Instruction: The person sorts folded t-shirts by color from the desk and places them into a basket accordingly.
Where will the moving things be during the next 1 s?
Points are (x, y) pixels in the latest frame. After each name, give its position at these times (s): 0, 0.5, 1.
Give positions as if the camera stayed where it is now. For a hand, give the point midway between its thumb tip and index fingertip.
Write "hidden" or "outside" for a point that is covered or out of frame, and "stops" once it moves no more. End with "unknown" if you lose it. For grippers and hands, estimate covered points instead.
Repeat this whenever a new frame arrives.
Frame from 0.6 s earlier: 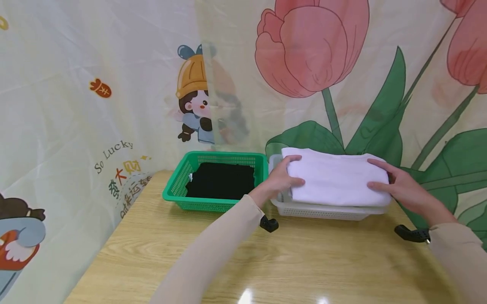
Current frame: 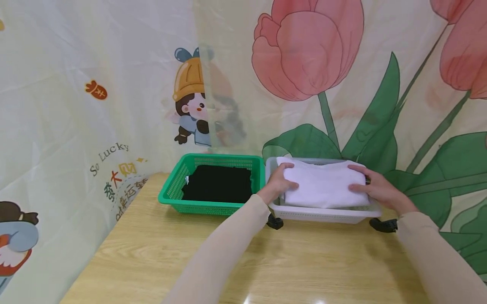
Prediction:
left hand: (295, 175) (293, 179) (291, 185)
right hand: (349, 176) (341, 181) (338, 184)

